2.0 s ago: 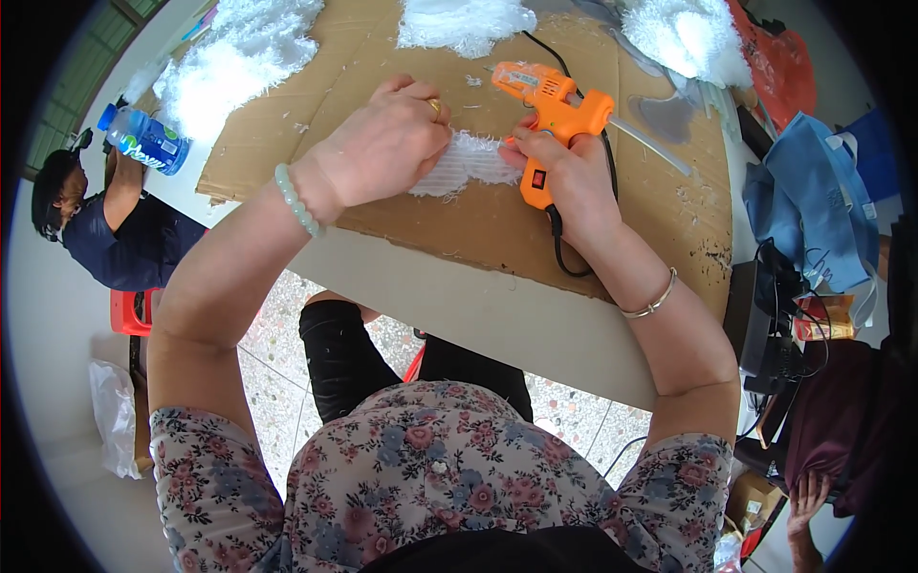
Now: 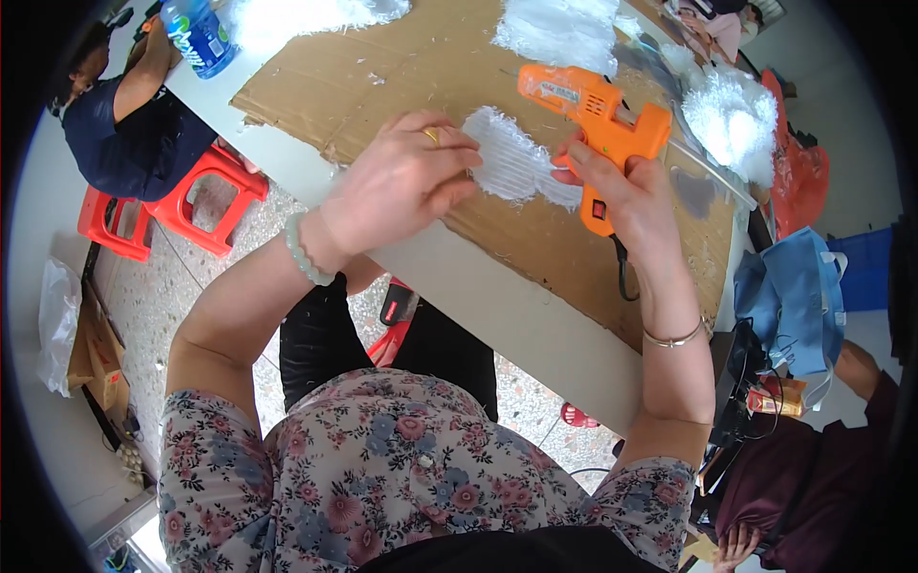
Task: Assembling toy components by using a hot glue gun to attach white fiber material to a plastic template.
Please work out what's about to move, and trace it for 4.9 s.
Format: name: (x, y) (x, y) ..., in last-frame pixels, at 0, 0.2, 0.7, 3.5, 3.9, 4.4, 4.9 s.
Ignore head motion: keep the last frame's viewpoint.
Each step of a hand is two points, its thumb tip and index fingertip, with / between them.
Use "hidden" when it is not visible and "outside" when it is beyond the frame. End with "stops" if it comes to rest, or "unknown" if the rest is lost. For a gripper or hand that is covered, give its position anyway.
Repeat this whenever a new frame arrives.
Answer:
orange hot glue gun: (602, 117) (572, 159) (576, 154) (609, 143) (613, 155) stops
white fiber-covered plastic template: (519, 160) (498, 158) (504, 158) (514, 162) (519, 163) (512, 162) (509, 163)
left hand: (460, 181)/(469, 150) (473, 231)/(485, 195) (485, 238)/(492, 205) (480, 239)/(489, 205) (455, 140)/(466, 124) (490, 130)/(494, 127) (500, 116)/(496, 114)
right hand: (575, 150)/(569, 138) (554, 188)/(553, 170) (559, 181)/(559, 170) (602, 153)/(581, 148) stops

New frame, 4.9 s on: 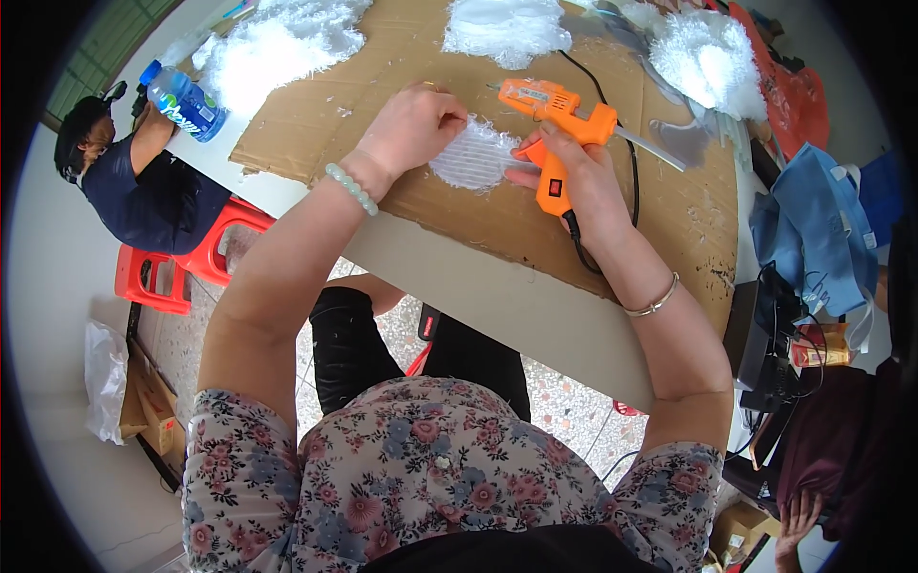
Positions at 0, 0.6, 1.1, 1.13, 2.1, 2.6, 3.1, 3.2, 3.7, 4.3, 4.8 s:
orange hot glue gun: (564, 122) (548, 127) (526, 147) (526, 148) (532, 156) (597, 153) (589, 165) (586, 168) (591, 165) (576, 170) (560, 169)
left hand: (457, 113)/(455, 112) (428, 149)/(424, 144) (429, 147)/(425, 142) (429, 147)/(426, 142) (426, 146)/(424, 141) (409, 132)/(426, 119) (444, 141)/(465, 136) (443, 141)/(464, 137) (440, 138)/(462, 137) stops
right hand: (549, 125)/(533, 120) (538, 145)/(528, 135) (511, 178)/(519, 177) (511, 178)/(520, 177) (527, 187)/(540, 189) (593, 189)/(596, 180) (584, 201)/(584, 188) (582, 202)/(583, 191) (585, 199)/(587, 189) (571, 203)/(576, 189) (550, 203)/(555, 178)

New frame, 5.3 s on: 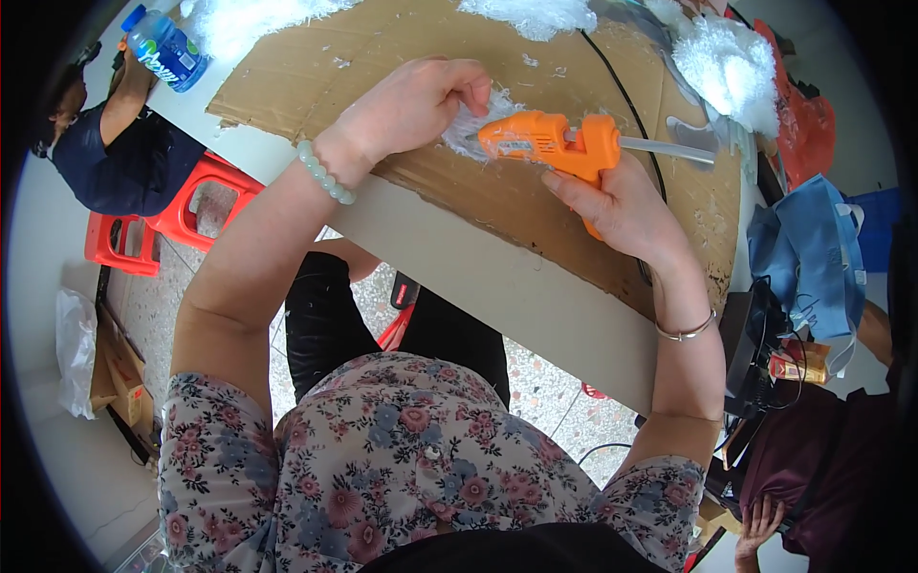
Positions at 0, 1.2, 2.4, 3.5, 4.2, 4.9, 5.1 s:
orange hot glue gun: (564, 148) (625, 113) (601, 118) stops
white fiber-covered plastic template: (480, 126) (494, 123) (494, 123) (505, 121) (518, 116) (526, 110) (526, 112)
left hand: (447, 95)/(478, 96) (419, 90)/(422, 83) (464, 62)/(460, 59) (450, 125)/(458, 117) (471, 125)/(478, 117) (496, 104)/(494, 89) (505, 91)/(503, 77)
right hand: (551, 182)/(560, 169) (622, 123)/(594, 116) (591, 126)/(564, 121) stops

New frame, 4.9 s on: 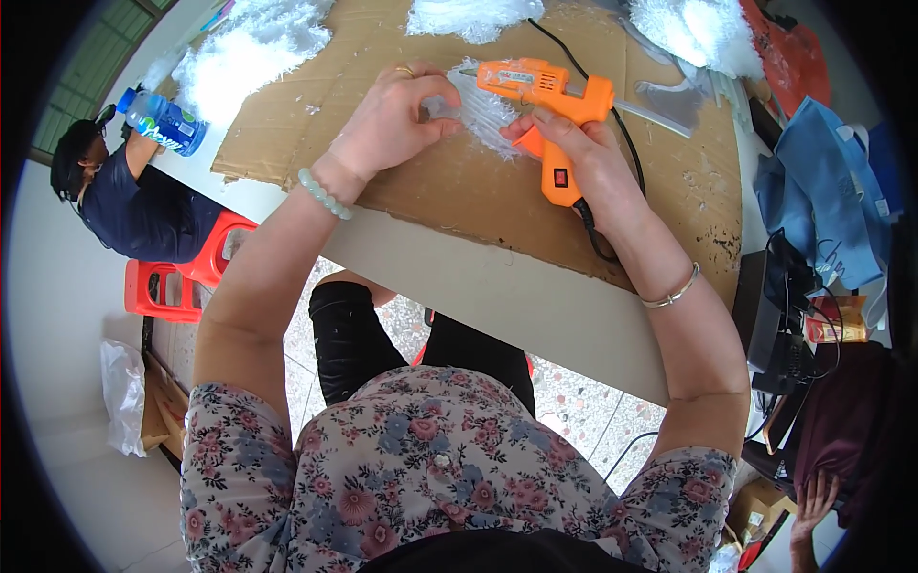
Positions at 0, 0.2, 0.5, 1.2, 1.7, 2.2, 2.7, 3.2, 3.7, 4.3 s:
orange hot glue gun: (554, 100) (551, 99) (579, 93) (577, 93) (577, 95) (592, 89) (637, 144) (647, 172) (640, 171) (625, 177)
white fiber-covered plastic template: (479, 112) (481, 114) (476, 108) (476, 108) (478, 110) (480, 107) (498, 116) stops
left hand: (454, 114)/(449, 100) (460, 99)/(455, 87) (410, 101)/(402, 98) (414, 106)/(430, 99) (420, 90)/(442, 83) (426, 84)/(456, 76) (460, 117)/(479, 112) (471, 127)/(488, 120) stops
right hand: (542, 111)/(518, 121) (541, 109)/(517, 115) (568, 95)/(542, 96) (569, 98)/(544, 96) (569, 98)/(543, 96) (583, 95)/(555, 90) (616, 177)/(615, 171) (627, 208)/(633, 197) (623, 201)/(631, 193) (610, 209)/(619, 200)

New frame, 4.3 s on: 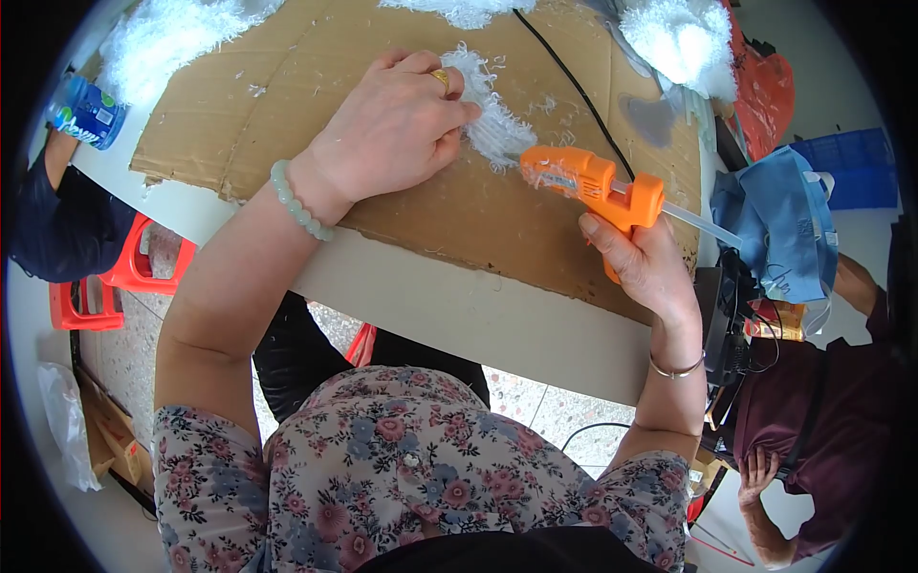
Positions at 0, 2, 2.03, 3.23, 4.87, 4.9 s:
orange hot glue gun: (602, 191) (624, 125) (623, 125) (607, 128) stops
white fiber-covered plastic template: (488, 115) (496, 121) (496, 119) (490, 111) (469, 92) (470, 92)
left hand: (447, 121)/(466, 116) (457, 142)/(467, 131) (459, 145)/(467, 134) (461, 96)/(459, 90) (462, 110)/(462, 105) (463, 109)/(463, 104)
right hand: (585, 223)/(591, 211) (619, 119)/(589, 116) (616, 119)/(587, 116) (598, 123)/(571, 124) stops

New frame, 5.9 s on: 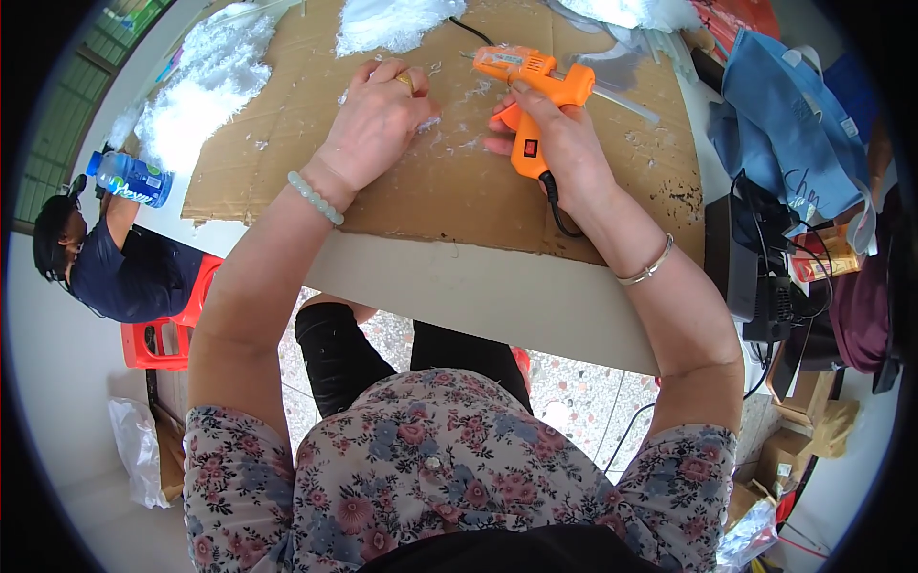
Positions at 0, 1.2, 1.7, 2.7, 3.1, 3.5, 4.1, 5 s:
orange hot glue gun: (538, 87) (535, 87) (537, 88) (537, 88) (540, 93) (536, 90) (539, 92) (562, 99)
white fiber-covered plastic template: (416, 109) (401, 95) (398, 92) (384, 69) (367, 89) (372, 96) (396, 98) (377, 94)
left hand: (416, 116)/(430, 111) (407, 116)/(400, 68) (366, 98)/(373, 91) (342, 92)/(356, 79) (330, 67)/(326, 75) (360, 68)/(366, 40) (377, 86)/(381, 63) (355, 64)/(377, 2)
right hand: (522, 84)/(506, 94) (522, 85)/(506, 96) (521, 86)/(509, 100) (522, 89)/(508, 97) (524, 92)/(509, 97) (527, 91)/(511, 101) (535, 89)/(518, 102) (559, 100)/(546, 117)

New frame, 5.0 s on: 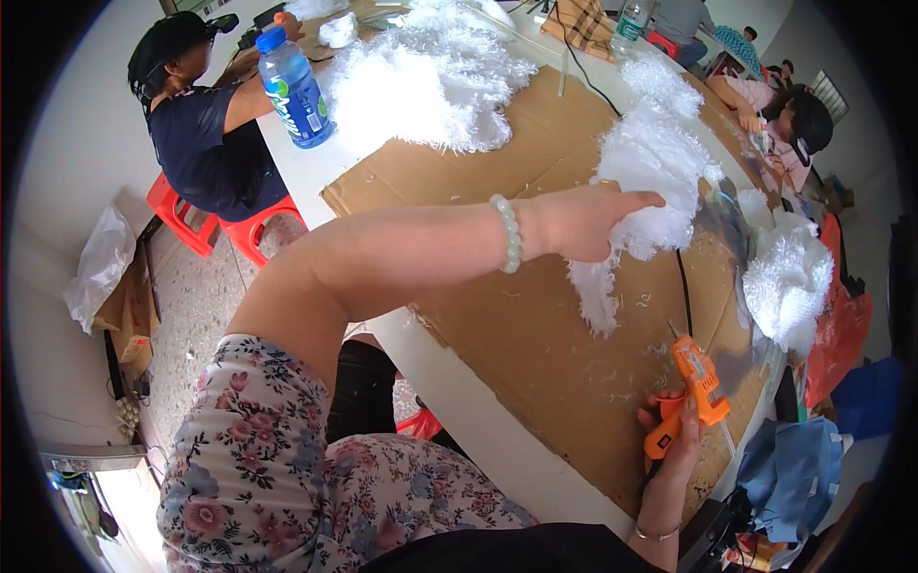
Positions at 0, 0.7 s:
left hand: (600, 236)/(657, 198) (380, 29)/(379, 26)

